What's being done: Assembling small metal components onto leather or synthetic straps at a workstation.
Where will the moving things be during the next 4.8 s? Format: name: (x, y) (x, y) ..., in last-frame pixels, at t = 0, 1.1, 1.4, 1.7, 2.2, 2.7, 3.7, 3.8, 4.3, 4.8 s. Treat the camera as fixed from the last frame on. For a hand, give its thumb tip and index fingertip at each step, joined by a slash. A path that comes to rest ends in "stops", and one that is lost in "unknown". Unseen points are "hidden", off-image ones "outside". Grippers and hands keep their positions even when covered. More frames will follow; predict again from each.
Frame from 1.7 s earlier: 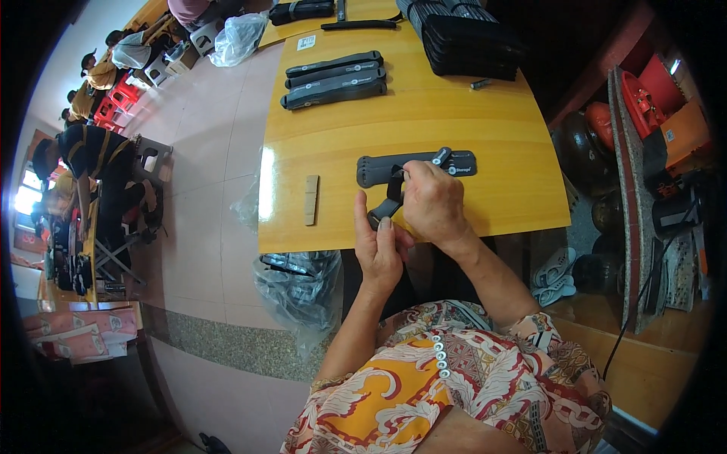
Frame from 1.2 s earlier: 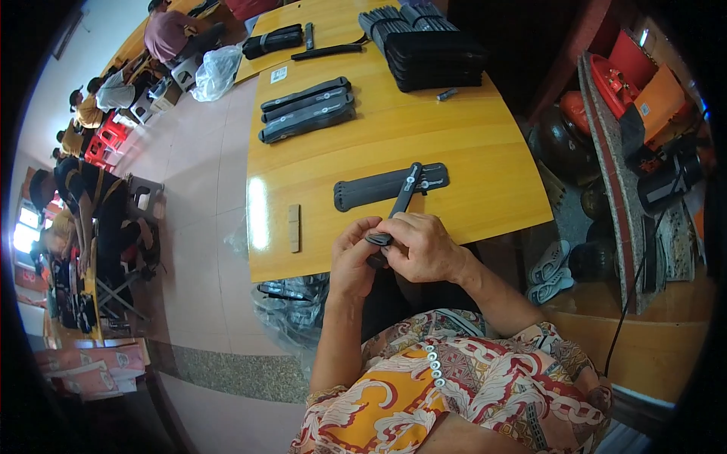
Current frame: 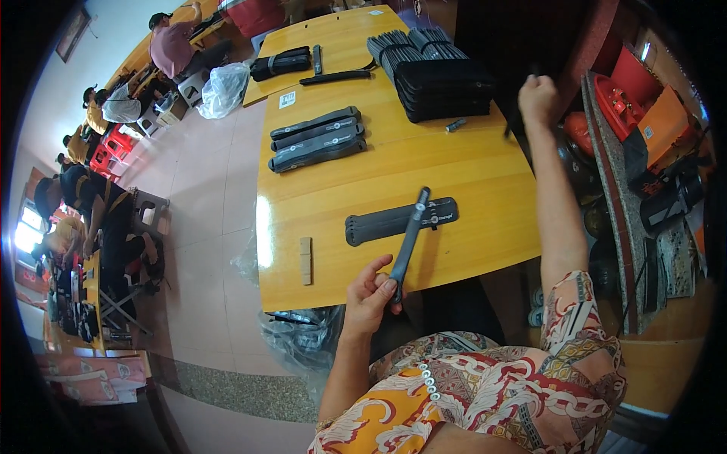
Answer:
stack of dark grey straps: (409, 244) (357, 242) (371, 243) (372, 247) (369, 251) (372, 249) (361, 249) (358, 246) (373, 253) (331, 260)
dark grey strap with white logo: (518, 109) (403, 151) stops
small thin metal pick: hidden hidden (389, 296) (388, 300) (387, 301) (387, 301) (388, 302) (388, 302) (386, 306) (380, 317)
left hand: (396, 283)/(391, 258) (336, 265)/(356, 252) (349, 269)/(370, 257) (350, 273)/(369, 264) (353, 273)/(368, 265) (361, 274)/(374, 265) (368, 278)/(372, 274) (367, 281)/(369, 275) (357, 272)/(375, 266) (347, 269)/(356, 269)
right hand: (531, 75)/(532, 82) (394, 225)/(390, 221) (399, 299)/(398, 291) (398, 301)/(395, 296) (398, 305)/(396, 298) (397, 304)/(398, 302) (389, 305)/(389, 306) (388, 311)/(387, 315) (396, 306)/(396, 303) (389, 320)/(392, 320)

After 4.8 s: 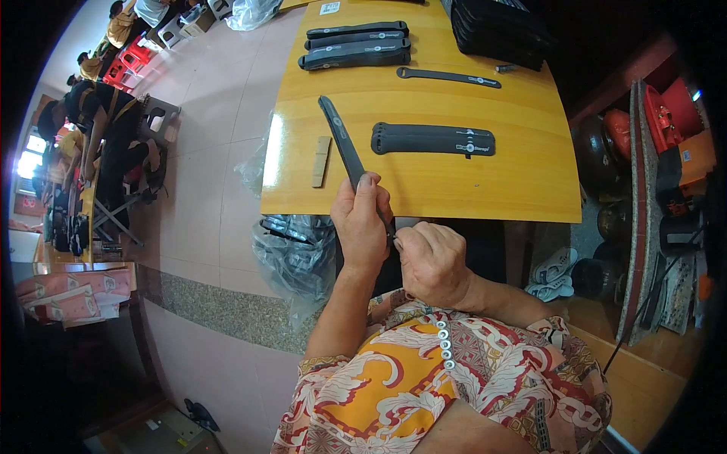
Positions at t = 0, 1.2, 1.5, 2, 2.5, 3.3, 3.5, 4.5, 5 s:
stack of dark grey straps: (352, 162) (336, 211) (336, 211) (337, 203) (346, 204) (341, 202) (337, 200) (327, 193) (324, 188)
left hand: (368, 176)/(378, 179) (338, 268)/(316, 248) (342, 268)/(324, 246) (341, 261)/(324, 243) (335, 262)/(322, 239) (336, 260)/(323, 240) (331, 257)/(313, 234) (323, 237)/(302, 216) (324, 234)/(332, 234)
right hand: (403, 244)/(407, 244) (350, 267)/(341, 257) (348, 265)/(337, 259) (348, 255)/(340, 252) (354, 263)/(334, 251) (349, 268)/(338, 250) (343, 263)/(330, 245) (326, 240)/(318, 226) (336, 239)/(321, 225)

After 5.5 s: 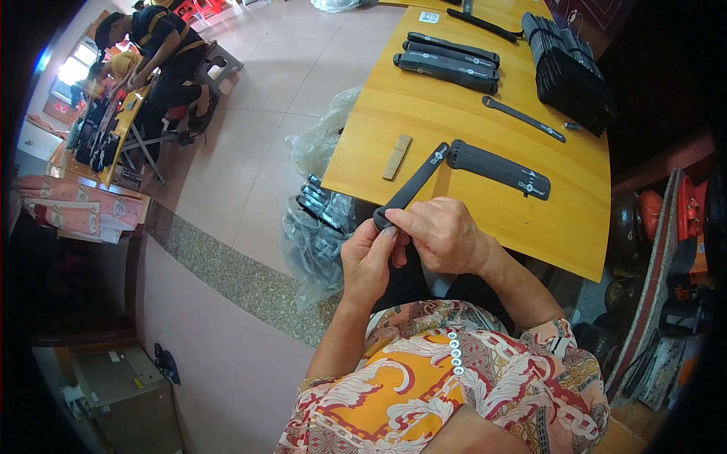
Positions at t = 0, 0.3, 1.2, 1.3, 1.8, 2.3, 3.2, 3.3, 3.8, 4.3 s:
stack of dark grey straps: (411, 186) (409, 187) (410, 187) (409, 186) (411, 183) (415, 187) (417, 184) (418, 186) (421, 192) (419, 200)
small thin metal pick: hidden hidden (399, 223) (400, 222) (393, 228) (387, 242) hidden hidden hidden (404, 245)
left hand: (389, 225)/(399, 227) (386, 224)/(397, 227) (395, 231)/(404, 236) (397, 233)/(407, 235) (389, 226)/(398, 233) (388, 226)/(399, 240) (393, 224)/(406, 226) (396, 227)/(409, 231) (385, 216)/(418, 213) (402, 253)/(403, 258)
right hand: (408, 236)/(397, 214) (408, 234)/(398, 213) (404, 218)/(392, 218) (406, 223)/(392, 220) (410, 227)/(412, 221) (403, 238)/(404, 229) (414, 238)/(411, 213) (410, 237)/(407, 211) (422, 249)/(416, 231) (411, 245)/(406, 239)

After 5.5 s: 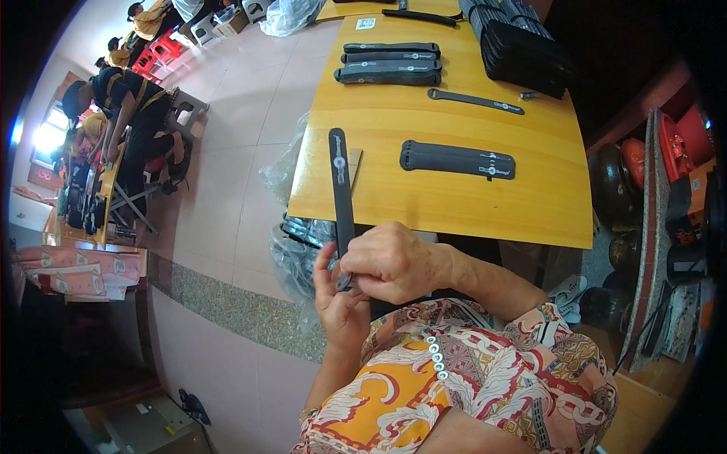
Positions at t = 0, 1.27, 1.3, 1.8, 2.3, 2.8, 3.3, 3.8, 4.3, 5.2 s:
stack of dark grey straps: (343, 204) (405, 210) (407, 208) (414, 238) (438, 234) (353, 207) (368, 195) (380, 203) (381, 203) (396, 207)
dark grey strap with white logo: hidden hidden hidden (410, 201) (518, 113) (485, 123) (472, 117) stops
small thin metal pick: hidden hidden hidden (403, 172) (431, 138) (450, 116) (429, 172) (392, 261) (392, 260) (399, 265)
left hand: (353, 293)/(335, 246) (402, 268)/(399, 228) (406, 269)/(403, 229) (411, 252)/(416, 230) (410, 278)/(423, 256) (343, 235)/(355, 224) (355, 221)/(375, 213) (370, 223)/(389, 215) (373, 226)/(388, 216) (389, 229)/(392, 225)
right hand: (362, 275)/(357, 271) (408, 259)/(406, 253) (407, 257)/(407, 251) (418, 181)/(423, 182) (540, 77)/(544, 85) (463, 120)/(465, 120) (449, 151)/(445, 147) (403, 266)/(404, 261) (406, 264)/(405, 260) (405, 269)/(408, 266)

